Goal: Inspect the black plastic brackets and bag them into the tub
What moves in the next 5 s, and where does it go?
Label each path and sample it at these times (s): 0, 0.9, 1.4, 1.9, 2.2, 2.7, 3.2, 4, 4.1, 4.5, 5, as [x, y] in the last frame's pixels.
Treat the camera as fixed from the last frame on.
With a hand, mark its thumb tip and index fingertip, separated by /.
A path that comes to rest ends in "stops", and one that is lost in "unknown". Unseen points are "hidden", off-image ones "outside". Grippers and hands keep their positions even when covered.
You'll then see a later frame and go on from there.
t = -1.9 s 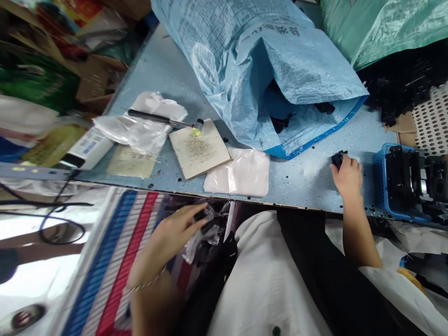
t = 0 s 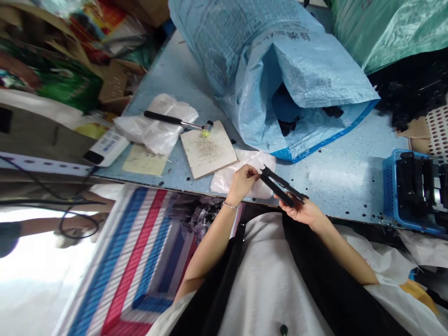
black plastic bracket: [282, 188] [257, 191] [213, 226] hidden hidden hidden hidden hidden hidden hidden hidden
black plastic bracket: [288, 125] [288, 125] [288, 125] [288, 125] [292, 127] [301, 116] [312, 171] [308, 167] [309, 167] [317, 149] [346, 163]
black plastic bracket: [334, 112] [334, 112] [334, 112] [334, 112] [334, 112] [334, 112] [334, 112] [334, 112] [334, 112] [334, 112] [316, 131]
small clear plastic bag: [255, 174] [254, 185] [213, 232] hidden hidden hidden hidden hidden hidden hidden hidden
left hand: [258, 176]/[255, 176] [269, 227]/[286, 207] [212, 220]/[215, 219] [261, 176]/[261, 173] [286, 141]/[290, 130] [297, 126]/[297, 115] [310, 161]/[299, 161] [303, 157]/[295, 162] [305, 159]/[297, 163] [301, 154]/[291, 147] [307, 153]/[301, 143]
right hand: [286, 195]/[282, 196] [269, 207]/[266, 208] [306, 131]/[297, 121] [366, 142]/[366, 134] outside [426, 214]/[425, 212] [308, 163]/[306, 158] [298, 184]/[298, 179] [294, 195]/[295, 190] [303, 154]/[302, 166] [320, 139]/[321, 140]

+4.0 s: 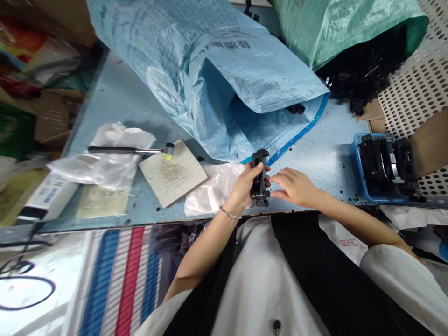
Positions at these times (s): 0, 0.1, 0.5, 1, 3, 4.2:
black plastic bracket: [260, 177] [262, 177] [263, 159] [287, 169] stops
black plastic bracket: [296, 109] [296, 109] [296, 109] [282, 128] [294, 171] [294, 171]
left hand: [266, 162]/[264, 166] [269, 163]/[265, 167] [265, 159]/[257, 152] [273, 155]/[268, 146] [270, 176]/[269, 164] [259, 159]/[260, 158]
right hand: [268, 189]/[269, 183] [266, 201]/[269, 194] [269, 157]/[273, 168] [287, 137]/[289, 137] [256, 116]/[256, 112] [259, 198]/[265, 193]

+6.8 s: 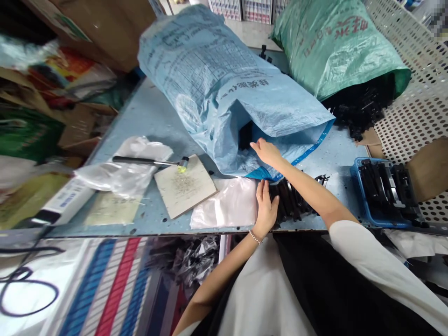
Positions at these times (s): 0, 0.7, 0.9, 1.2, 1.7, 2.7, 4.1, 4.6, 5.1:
black plastic bracket: [303, 198] [303, 198] [303, 198] [303, 198] [303, 198] [317, 185] [301, 192] stops
black plastic bracket: [246, 138] [280, 190] [279, 192] [276, 200] [263, 193] [283, 194] [260, 184] [251, 185] [251, 215]
left hand: [276, 196]/[268, 181] [275, 192]/[276, 181] [272, 198]/[279, 185] [282, 203]/[274, 178] [266, 191]/[261, 177] [288, 190]/[289, 189] [238, 203]/[239, 207] [225, 211]/[235, 203] [226, 212]/[226, 192]
right hand: [251, 145]/[255, 149] [277, 207]/[281, 210] [294, 183]/[296, 182] [284, 184]/[288, 188] [268, 219]/[274, 218] [310, 193]/[308, 178] [264, 196]/[259, 199] [258, 195]/[253, 198] [264, 216]/[259, 228]

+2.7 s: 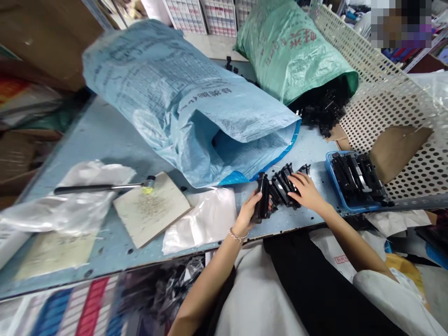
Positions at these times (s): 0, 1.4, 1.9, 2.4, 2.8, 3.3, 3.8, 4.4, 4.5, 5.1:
black plastic bracket: [290, 183] [268, 192] stops
black plastic bracket: [273, 194] [273, 194] [273, 194] [273, 194] [273, 194] [269, 189] [267, 189] [249, 213] [255, 209] [238, 223]
black plastic bracket: [262, 197] [234, 191] [225, 194] [230, 225] [219, 216] [154, 300] hidden hidden hidden hidden
small clear plastic bag: hidden [209, 215] [207, 215] [208, 213] [213, 214] [155, 317] hidden hidden hidden hidden
left hand: [264, 192]/[268, 191] [215, 215]/[217, 219] [202, 226]/[213, 216] [204, 227]/[201, 205] [228, 245]/[235, 217] [151, 301]/[156, 288] [224, 212]/[226, 218] [224, 216]/[218, 220] [224, 216]/[217, 221] [203, 221]/[209, 205]
right hand: [289, 192]/[285, 177] [238, 202]/[235, 207] [233, 202]/[230, 207] [244, 224]/[241, 237] [227, 222]/[227, 227] [265, 196]/[270, 183] [272, 203]/[276, 184] [255, 227]/[255, 235] [261, 220]/[256, 231] [247, 222]/[238, 235]

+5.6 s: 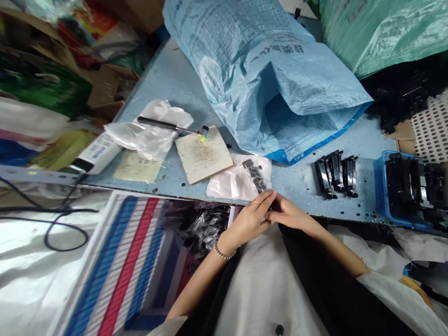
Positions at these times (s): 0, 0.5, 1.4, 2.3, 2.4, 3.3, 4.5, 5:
black plastic bracket: [336, 172] [336, 172] [336, 172] [336, 172] [336, 172] [306, 175] [271, 191] [268, 183]
black plastic bracket: [323, 177] [315, 169] [296, 187] [270, 184] [270, 184] hidden hidden hidden
small clear plastic bag: hidden [245, 177] [249, 176] [258, 178] [261, 178] hidden hidden hidden
small clear plastic bag: hidden hidden hidden hidden hidden [247, 178] [248, 175] [263, 179]
left hand: [269, 214]/[281, 194] [219, 202]/[220, 198] [259, 182]/[255, 180] [265, 201]/[278, 189] [271, 208]/[284, 196] [254, 187]/[254, 187] [243, 182]/[252, 174] [270, 208]/[283, 191]
right hand: [263, 212]/[260, 198] [313, 177]/[313, 166] [298, 199]/[297, 203] [276, 196]/[276, 198] [276, 195]/[279, 196] [313, 182]/[303, 178] [276, 196]/[270, 201] [270, 191]/[273, 195]

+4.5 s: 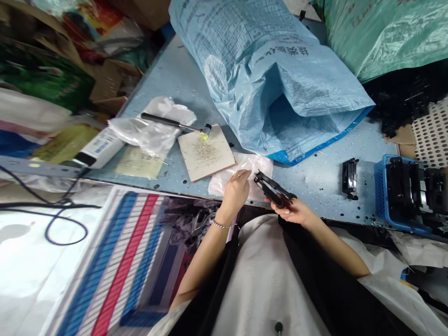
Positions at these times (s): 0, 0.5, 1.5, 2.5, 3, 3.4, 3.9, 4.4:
black plastic bracket: [350, 178] [350, 178] [322, 181] [293, 192] [283, 192] [275, 184] [219, 230] [207, 220]
small clear plastic bag: [250, 175] [265, 179] hidden hidden hidden hidden hidden hidden
small clear plastic bag: hidden hidden [250, 176] [251, 176] [251, 176] [268, 181] [224, 218] [211, 224]
left hand: [245, 181]/[253, 173] [271, 207]/[285, 191] [265, 182]/[264, 185] [263, 181]/[255, 178] [249, 183]/[257, 177] [270, 207]/[284, 195] [230, 243]/[239, 234] [218, 215]/[218, 214]
right hand: [277, 196]/[271, 201] [272, 191]/[274, 195] [328, 182]/[329, 177] [295, 197]/[287, 202] [282, 197]/[275, 196] [276, 190]/[276, 195] [270, 214]/[263, 210] [276, 197]/[273, 195]

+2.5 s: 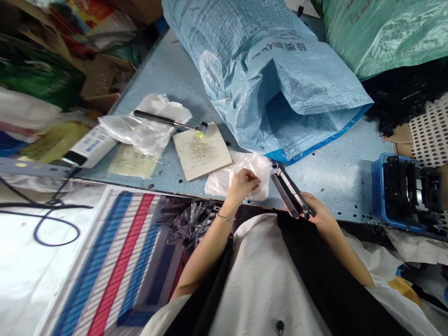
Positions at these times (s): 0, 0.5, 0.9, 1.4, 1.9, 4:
black plastic bracket: [290, 191] [280, 191] [272, 184] [213, 231] [203, 221] hidden
small clear plastic bag: [248, 175] [248, 175] [265, 180] [221, 219] [208, 224] hidden
large blue woven sack: [262, 68] [262, 68] [262, 68] [262, 68] [262, 68] [262, 87]
left hand: [260, 180]/[253, 177] [246, 183]/[255, 176] [268, 206]/[281, 194] [227, 244]/[235, 234] [215, 215]/[215, 214] unknown
right hand: [292, 196]/[285, 202] [279, 196]/[272, 196] [274, 189]/[273, 194] [268, 214]/[260, 209] [273, 196]/[270, 194] [282, 139]/[276, 143]

